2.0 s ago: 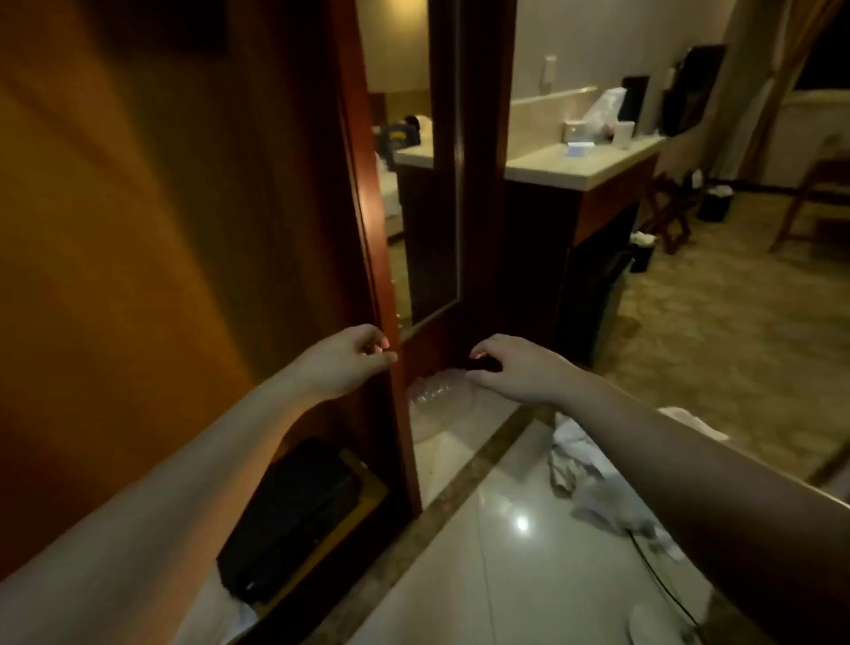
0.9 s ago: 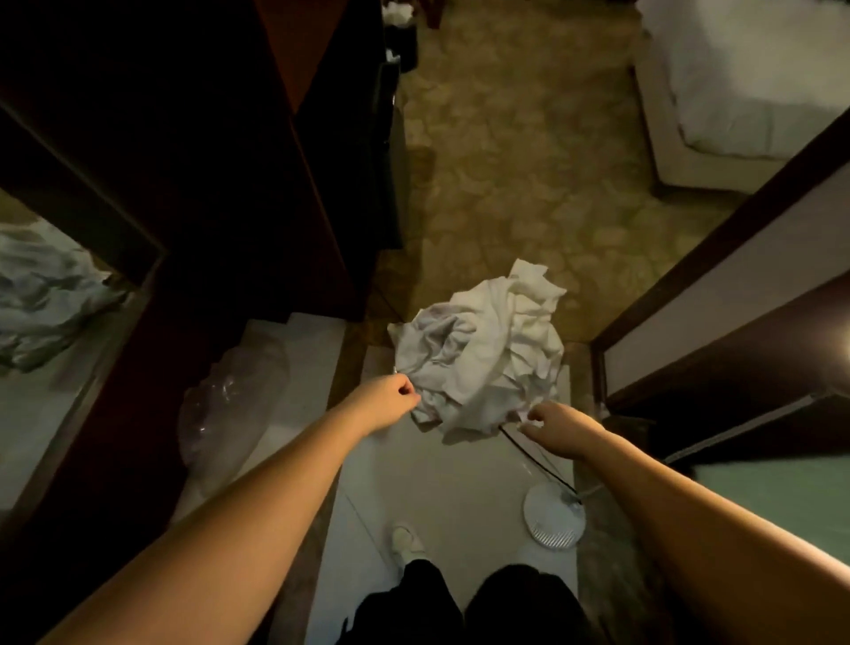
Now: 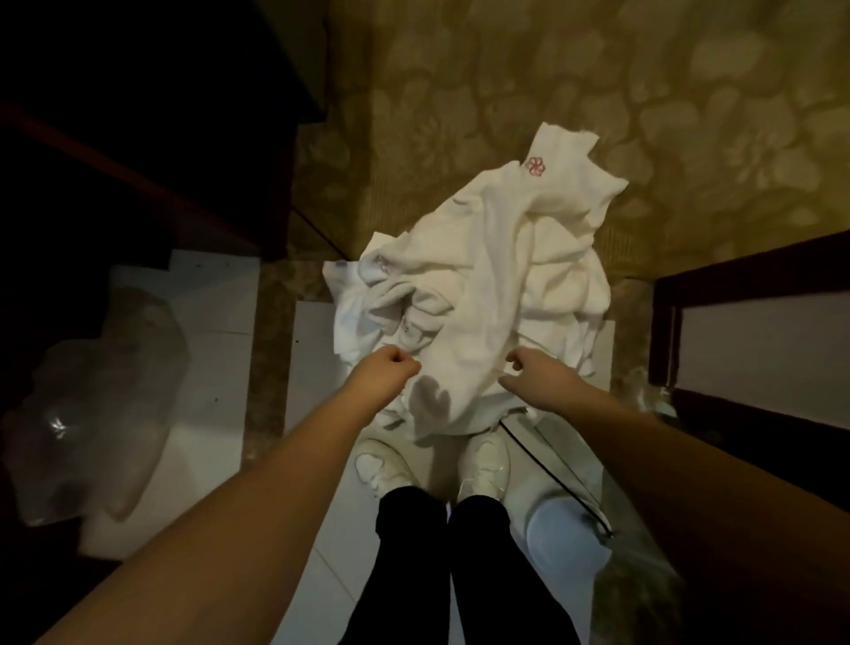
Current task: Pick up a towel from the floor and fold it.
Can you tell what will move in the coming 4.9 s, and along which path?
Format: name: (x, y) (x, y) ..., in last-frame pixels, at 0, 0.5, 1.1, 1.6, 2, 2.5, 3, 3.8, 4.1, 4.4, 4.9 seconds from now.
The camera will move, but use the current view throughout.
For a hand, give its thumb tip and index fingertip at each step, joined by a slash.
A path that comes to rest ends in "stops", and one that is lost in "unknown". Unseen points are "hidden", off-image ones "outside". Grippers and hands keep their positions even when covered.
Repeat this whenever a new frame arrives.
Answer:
white hand towel with red flower logo: (481, 306) (481, 310) (472, 366) (526, 283) hidden hidden hidden hidden hidden hidden hidden
left hand: (418, 366)/(412, 374) (441, 368)/(430, 367) (436, 346)/(450, 321) (503, 232)/(421, 28) unknown
right hand: (496, 375)/(507, 357) (473, 358)/(486, 342) (453, 354)/(448, 323) outside unknown

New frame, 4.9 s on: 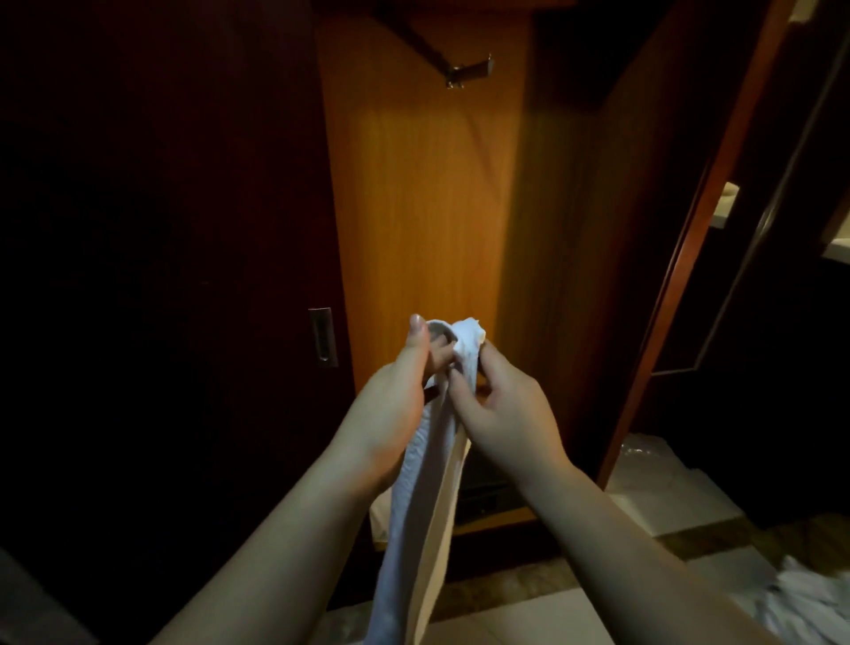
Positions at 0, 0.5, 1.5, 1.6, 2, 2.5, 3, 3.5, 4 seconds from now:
white hand towel with red flower logo: (428, 492) (449, 471) (475, 441) (467, 439) (464, 440) (488, 434) (461, 428) (461, 443) (450, 445)
left hand: (420, 322)/(474, 339) (404, 380)/(388, 386) (396, 264)/(391, 267) (388, 261)/(385, 257) (396, 267)/(398, 260) (404, 304)/(416, 307) (405, 283)/(400, 314) (365, 296)/(380, 330) (359, 276)/(380, 291)
right hand: (445, 372)/(442, 366) (483, 305)/(466, 325) (593, 256)/(552, 265) (588, 255)/(549, 264) (592, 260)/(555, 272) (581, 252)/(538, 256) (602, 261)/(563, 272) (588, 258)/(550, 281) (534, 292)/(500, 291)

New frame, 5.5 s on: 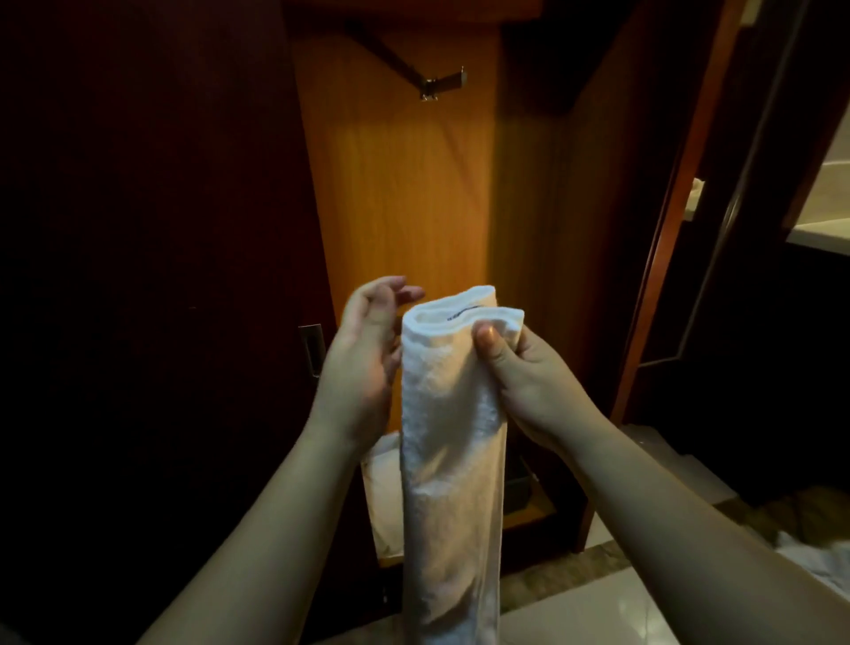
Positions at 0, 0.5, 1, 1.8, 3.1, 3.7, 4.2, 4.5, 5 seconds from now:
white hand towel with red flower logo: (453, 465) (461, 444) (443, 454) (422, 423) (410, 404) (417, 414) (439, 417) (450, 459) (483, 467)
left hand: (401, 278)/(410, 282) (440, 330)/(442, 315) (445, 341)/(449, 333) (420, 268)/(425, 268) (373, 231)/(389, 236) (363, 231)/(377, 239) (336, 220)/(339, 230) (371, 251)/(362, 263) (392, 344)/(445, 403)
right hand: (464, 328)/(441, 317) (463, 313)/(445, 313) (465, 314)/(442, 314) (422, 447)/(429, 458) (457, 470)/(461, 459) (456, 444)/(441, 445) (489, 442)/(489, 394) (482, 517)/(462, 504) (493, 412)/(464, 413)

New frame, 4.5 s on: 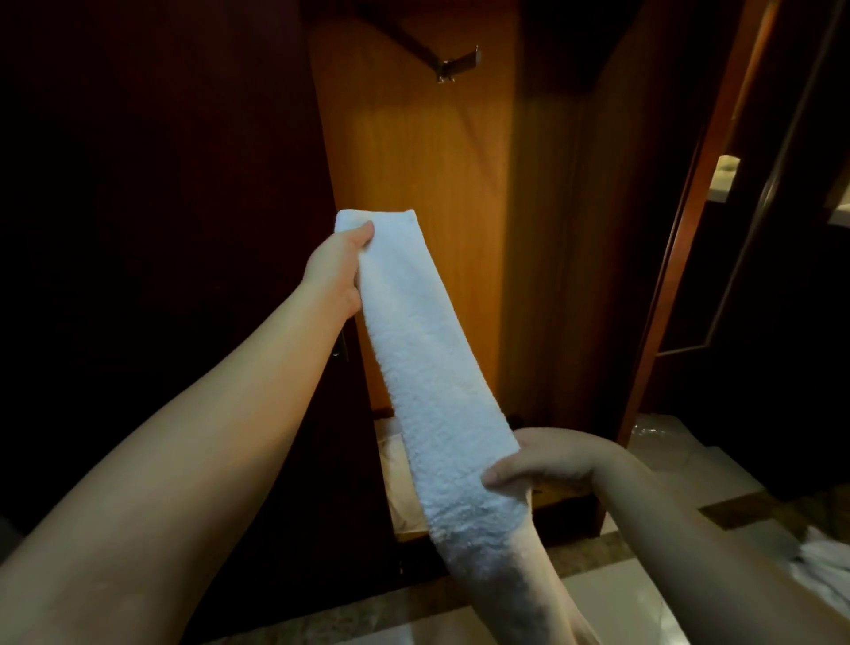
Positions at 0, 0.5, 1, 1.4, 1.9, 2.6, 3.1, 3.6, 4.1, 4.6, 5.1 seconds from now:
white hand towel with red flower logo: (452, 426) (484, 436) (478, 416) (487, 411) (478, 350) (494, 337) (482, 330) (506, 360) (466, 394) (468, 398) (491, 319)
left hand: (381, 230)/(373, 242) (401, 320)/(453, 378) (462, 363)/(471, 372) (478, 373)/(448, 340) (468, 352)/(452, 315) (367, 376)/(367, 375) (321, 362)/(337, 345) (357, 398)/(382, 372) (304, 418)/(312, 422) (357, 481)/(355, 439) (461, 354)/(487, 366)
right hand: (479, 478)/(462, 467) (495, 383)/(468, 384) (514, 352)/(496, 363) (487, 321)/(467, 344) (483, 283)/(475, 313) (607, 260)/(603, 263) (618, 272)/(611, 273) (632, 299)/(622, 297) (582, 351)/(579, 351) (548, 335)/(553, 341) (496, 257)/(491, 271)

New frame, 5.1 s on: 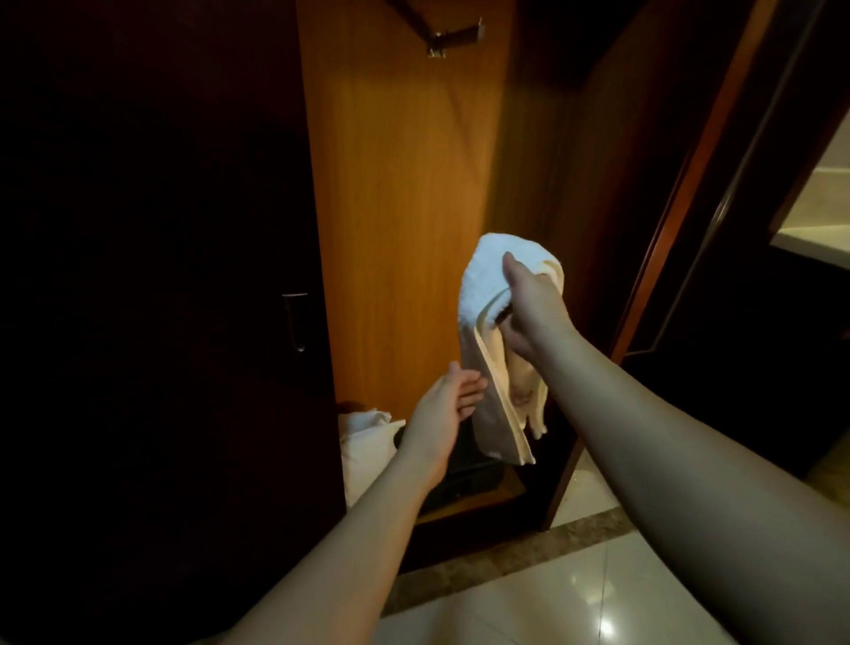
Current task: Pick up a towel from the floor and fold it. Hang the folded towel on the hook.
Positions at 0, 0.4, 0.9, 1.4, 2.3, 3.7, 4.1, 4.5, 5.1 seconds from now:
white hand towel with red flower logo: (489, 326) (471, 210) (523, 117) (527, 16) (453, 23) (448, 101) (451, 119) stops
left hand: (458, 365)/(484, 378) (513, 254)/(501, 252) (468, 136)/(478, 132) outside/(488, 10) outside/(419, 16) (426, 135)/(446, 161) (436, 179)/(432, 192) (468, 267)/(452, 262) (522, 450)/(513, 435)
right hand: (501, 259)/(491, 272) (491, 151)/(477, 179) (574, 102)/(555, 137) (579, 13)/(557, 51) outside/(488, 27) (462, 128)/(453, 149) (487, 174)/(486, 186) (513, 269)/(514, 262) (576, 480)/(582, 470)

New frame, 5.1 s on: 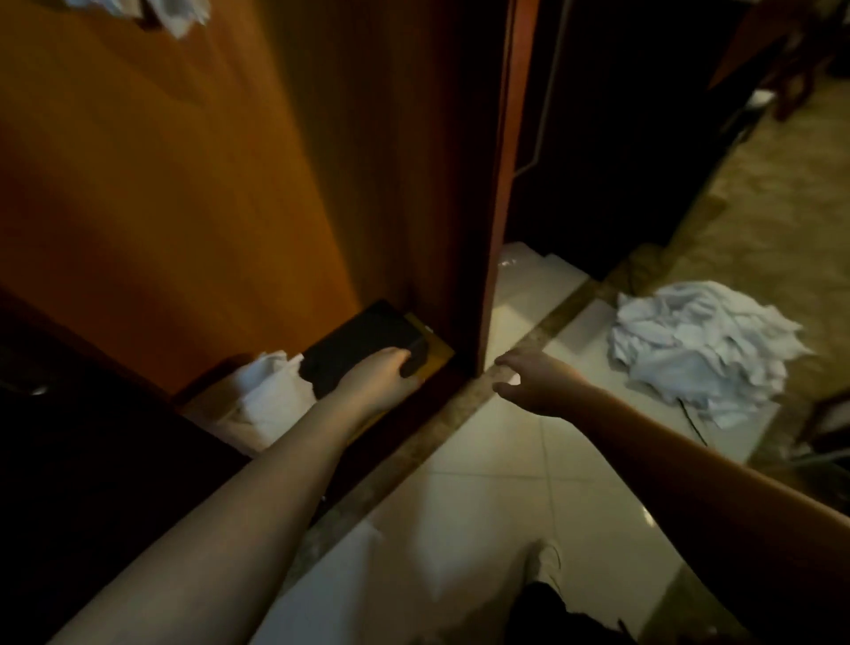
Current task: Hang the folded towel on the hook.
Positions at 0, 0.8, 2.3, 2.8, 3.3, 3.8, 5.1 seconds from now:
small white towel with red flower logo: hidden hidden (711, 302) (700, 315) (728, 276) (746, 216) (739, 162)
left hand: (424, 376)/(410, 355) (644, 319)/(627, 315) (708, 296)/(710, 297) (702, 303)/(698, 306) (723, 249)/(720, 254) (720, 189)/(719, 194) (652, 147)/(653, 154)
right hand: (492, 384)/(495, 362) (723, 371)/(722, 372) (716, 325)/(720, 334) (713, 331)/(712, 335) (761, 292)/(757, 292) (794, 206)/(789, 214) outside

